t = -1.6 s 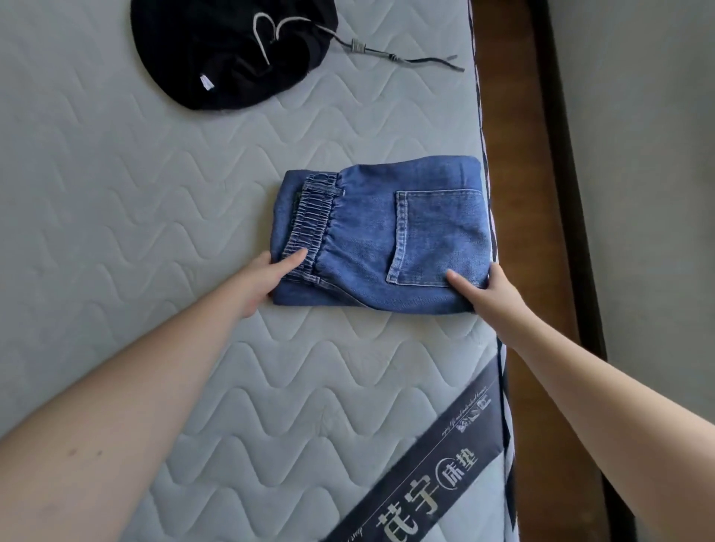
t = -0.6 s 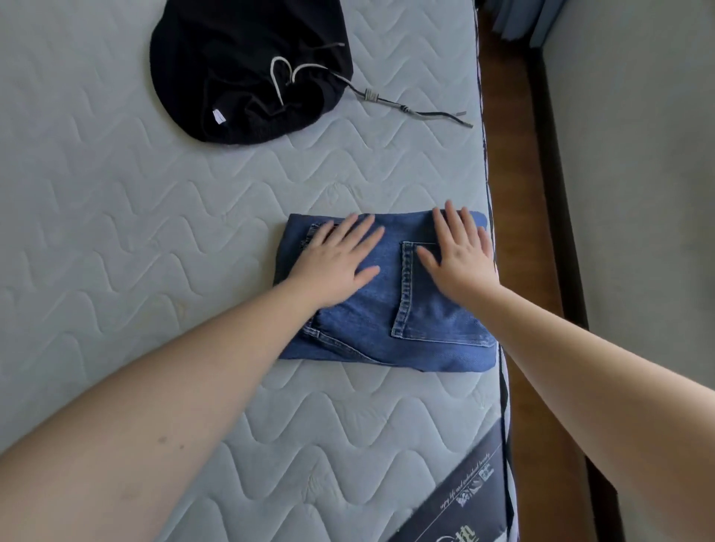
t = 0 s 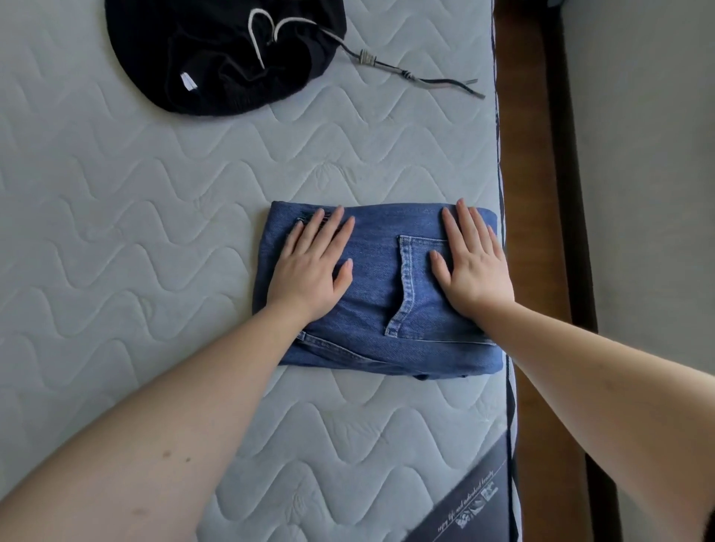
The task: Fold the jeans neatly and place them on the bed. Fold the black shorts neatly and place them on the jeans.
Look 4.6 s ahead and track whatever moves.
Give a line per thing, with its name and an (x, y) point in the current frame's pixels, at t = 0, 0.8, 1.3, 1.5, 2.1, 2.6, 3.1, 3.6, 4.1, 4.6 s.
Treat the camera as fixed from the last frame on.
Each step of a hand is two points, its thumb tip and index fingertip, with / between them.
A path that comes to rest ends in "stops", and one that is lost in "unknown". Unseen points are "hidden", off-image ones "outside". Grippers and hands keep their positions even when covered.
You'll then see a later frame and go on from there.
left hand: (345, 260)/(346, 221) outside/(377, 419) unknown
right hand: (434, 252)/(448, 211) outside/(627, 470) unknown

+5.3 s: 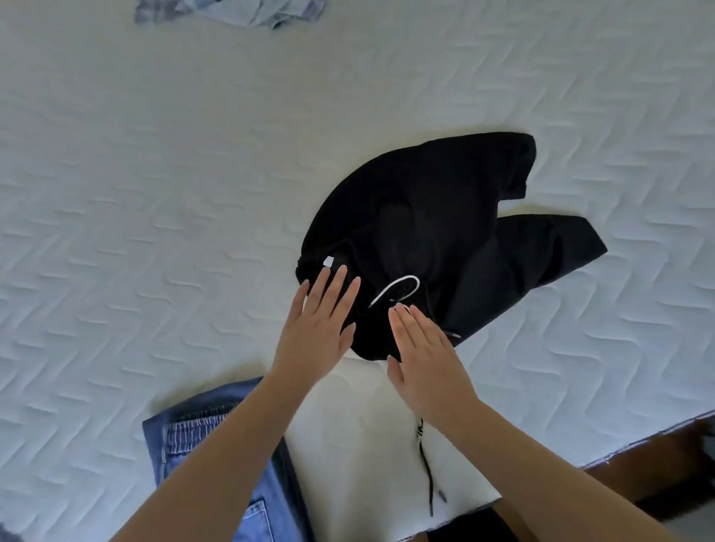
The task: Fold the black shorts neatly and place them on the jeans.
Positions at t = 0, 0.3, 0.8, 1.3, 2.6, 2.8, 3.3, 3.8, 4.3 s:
black drawstring shorts: (430, 240) (430, 240) (430, 240) (429, 298) outside (349, 491) (266, 474) outside hidden
left hand: (350, 321)/(350, 279) (338, 295)/(339, 260) (320, 268)/(321, 263) (312, 365)/(318, 346) outside outside unknown
right hand: (390, 354)/(396, 309) (369, 337)/(378, 304) (392, 353)/(387, 314) (467, 409)/(456, 368) unknown

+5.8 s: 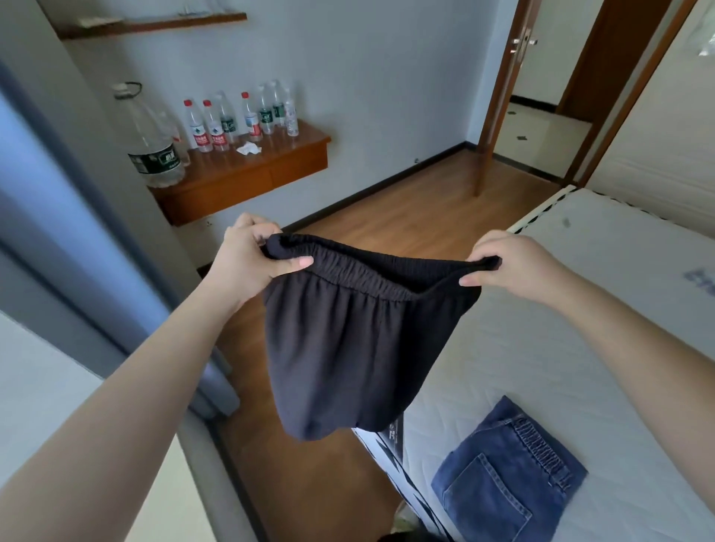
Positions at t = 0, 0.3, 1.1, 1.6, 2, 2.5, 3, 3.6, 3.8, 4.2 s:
black drawstring shorts: (355, 335) (347, 291) (275, 214) (329, 197) (402, 189) (460, 196) (466, 209) (412, 233) (390, 232) (363, 211)
left hand: (309, 262)/(289, 253) (304, 216)/(294, 214) (253, 152)/(258, 149) (324, 136)/(325, 128) (391, 135)/(397, 131) (471, 153)/(483, 145) (511, 175)/(528, 174) (469, 218)/(478, 221) (436, 222)/(446, 220) (407, 213)/(411, 202)
right hand: (459, 284)/(465, 275) (438, 242)/(430, 241) (338, 192)/(352, 198) (399, 190)/(394, 188) (466, 187)/(462, 186) (523, 214)/(518, 207) (478, 248)/(494, 226) (414, 257)/(416, 234) (404, 254)/(394, 226) (396, 209)/(371, 202)

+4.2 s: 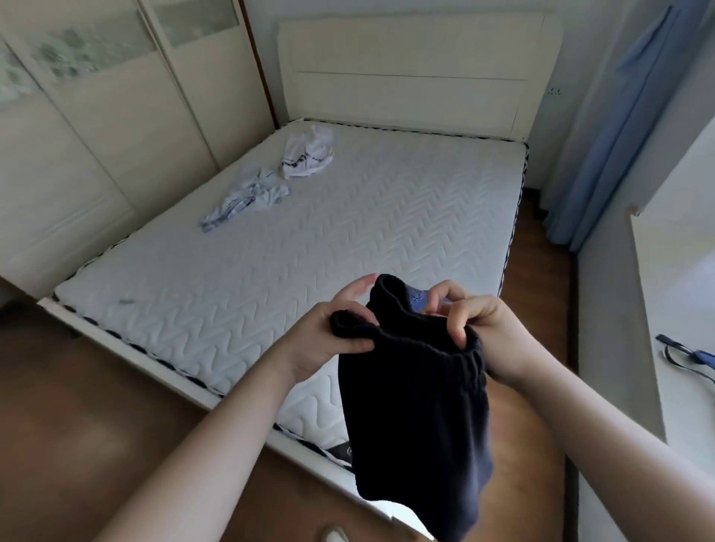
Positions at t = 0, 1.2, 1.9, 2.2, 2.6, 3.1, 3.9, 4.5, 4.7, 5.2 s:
black drawstring shorts: (416, 408) (93, 382) (137, 324) (161, 269) (171, 251) (127, 242) (186, 226) (198, 228) (203, 229) (208, 242)
left hand: (378, 345)/(380, 330) (110, 340)/(104, 319) (116, 265)/(127, 267) (142, 238)/(140, 208) (144, 238)/(152, 222) (145, 208)/(156, 197) (151, 167)/(159, 161) (157, 172)/(157, 159) (162, 177)/(168, 166) (153, 195)/(160, 187)
right hand: (428, 330)/(464, 349) (208, 342)/(188, 346) (176, 295)/(201, 281) (205, 245)/(199, 220) (178, 216)/(178, 200) (147, 200)/(152, 183) (260, 271)/(258, 277) (287, 270)/(296, 262) (283, 274)/(290, 264) (297, 249)/(299, 253)

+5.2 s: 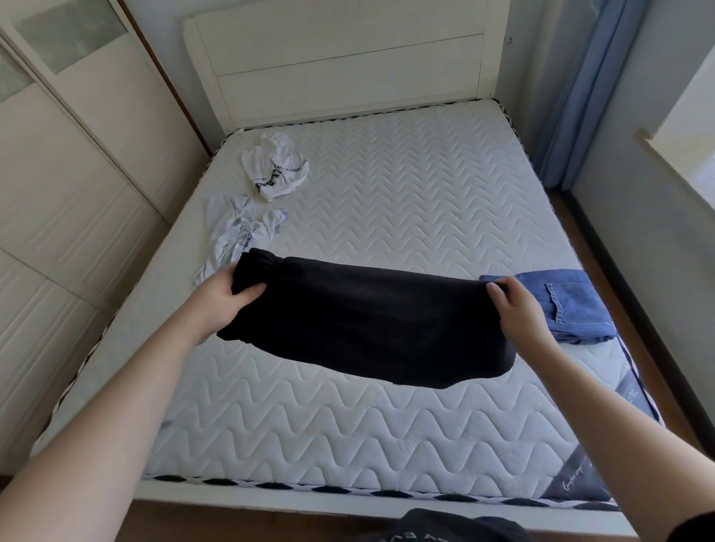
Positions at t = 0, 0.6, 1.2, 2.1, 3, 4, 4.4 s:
black drawstring shorts: (369, 320) (315, 416) (316, 398) (328, 376) (324, 377) (340, 377) (340, 371)
left hand: (265, 282)/(266, 266) (225, 386)/(229, 373) (242, 394)/(244, 384) (249, 362)/(249, 362) (350, 361)/(356, 346) (385, 343)/(388, 340) (379, 336)/(386, 334)
right hand: (488, 285)/(484, 289) (426, 362)/(426, 363) (391, 350)/(388, 351) (353, 316)/(357, 320) (391, 370)/(411, 354) (408, 360)/(411, 355) (416, 338)/(414, 341)

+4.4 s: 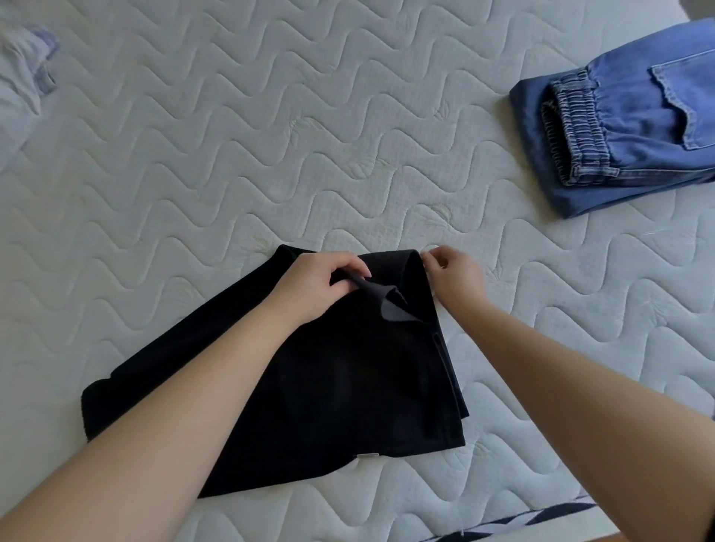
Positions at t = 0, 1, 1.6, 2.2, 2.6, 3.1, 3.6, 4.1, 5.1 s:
black drawstring shorts: (296, 378) (308, 372) (298, 378) (292, 377) (292, 378) (294, 372) (280, 374) (280, 374) (285, 380)
left hand: (355, 282)/(370, 275) (394, 246)/(387, 242) (308, 267)/(299, 252) (295, 263)/(286, 254) (285, 254)/(282, 251) (292, 247)/(281, 248) (338, 307)/(347, 296) (406, 379)/(404, 334) (446, 419)/(440, 417)
right hand: (424, 253)/(421, 261) (427, 233)/(420, 235) (395, 249)/(407, 260) (407, 242)/(409, 254) (412, 261)/(396, 254) (416, 247)/(409, 243) (436, 248)/(438, 255) (469, 385)/(464, 388) (467, 421)/(472, 430)

